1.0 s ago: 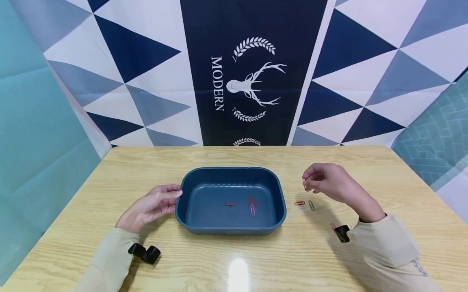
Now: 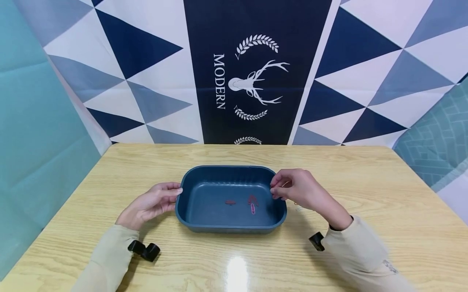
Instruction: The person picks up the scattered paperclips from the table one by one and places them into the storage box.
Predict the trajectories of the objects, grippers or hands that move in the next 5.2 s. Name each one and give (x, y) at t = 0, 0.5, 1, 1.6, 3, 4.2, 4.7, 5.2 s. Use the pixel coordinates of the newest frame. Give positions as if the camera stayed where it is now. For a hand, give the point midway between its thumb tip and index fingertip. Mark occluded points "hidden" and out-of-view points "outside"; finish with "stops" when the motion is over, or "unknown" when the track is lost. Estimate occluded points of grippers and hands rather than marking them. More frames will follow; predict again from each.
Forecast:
red paperclip: (273, 191) (265, 194) (265, 192) (259, 216) stops
right hand: (279, 189) (270, 192) (271, 194) (272, 192) (301, 182) (357, 228) stops

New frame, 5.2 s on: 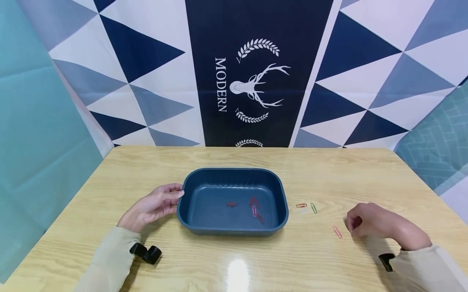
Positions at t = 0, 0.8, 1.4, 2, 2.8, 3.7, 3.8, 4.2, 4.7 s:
white paperclip: hidden (349, 216) (347, 210) (337, 207) (324, 197) (279, 185) (275, 185) (257, 190) (242, 220)
right hand: (362, 232) (356, 214) (354, 208) (341, 206) (327, 196) (286, 182) (281, 180) (266, 186) (265, 186)

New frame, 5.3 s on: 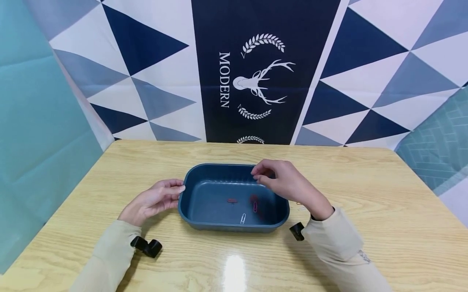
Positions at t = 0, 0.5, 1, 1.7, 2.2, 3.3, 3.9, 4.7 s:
pink paperclip: (338, 230) (338, 230) (338, 230) (338, 230) (336, 228) (334, 222) (331, 216) (330, 211)
right hand: (263, 177) (276, 182) (307, 187) (343, 225) (347, 230) (342, 223) (339, 217) (339, 211)

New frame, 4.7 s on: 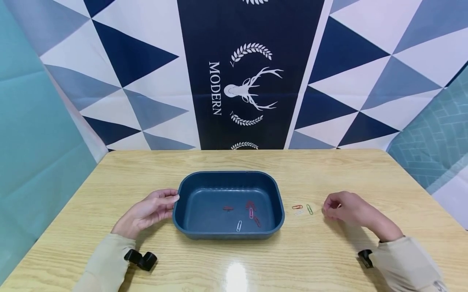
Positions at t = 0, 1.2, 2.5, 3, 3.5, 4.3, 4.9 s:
pink paperclip: (324, 213) (320, 203) (279, 180) (260, 174) (253, 178) (244, 205) (244, 205)
right hand: (333, 213) (326, 201) (285, 176) (267, 172) (259, 176) (259, 176) (272, 174)

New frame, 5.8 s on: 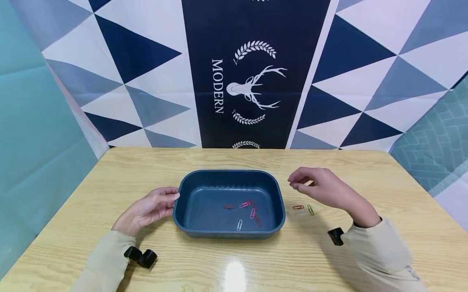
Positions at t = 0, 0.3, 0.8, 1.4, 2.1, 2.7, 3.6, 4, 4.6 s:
green paperclip: (310, 209) (310, 209) (310, 209) (310, 209) (308, 209) (309, 203) (306, 197) (308, 194) (304, 188)
right hand: (300, 184) (317, 187) (323, 194) (318, 207) (319, 210) (319, 201) (318, 198) (317, 194) (311, 187)

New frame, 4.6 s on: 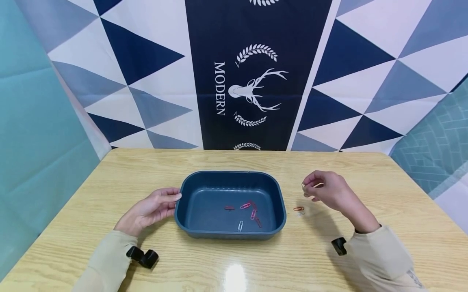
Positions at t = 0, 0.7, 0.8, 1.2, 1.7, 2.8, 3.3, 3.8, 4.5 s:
green paperclip: (305, 189) (287, 184) (283, 183) (270, 180) (256, 181) (244, 210) stops
right hand: (312, 188) (295, 182) (290, 181) (276, 178) (263, 179) (261, 176) (265, 179) (267, 185) (291, 195)

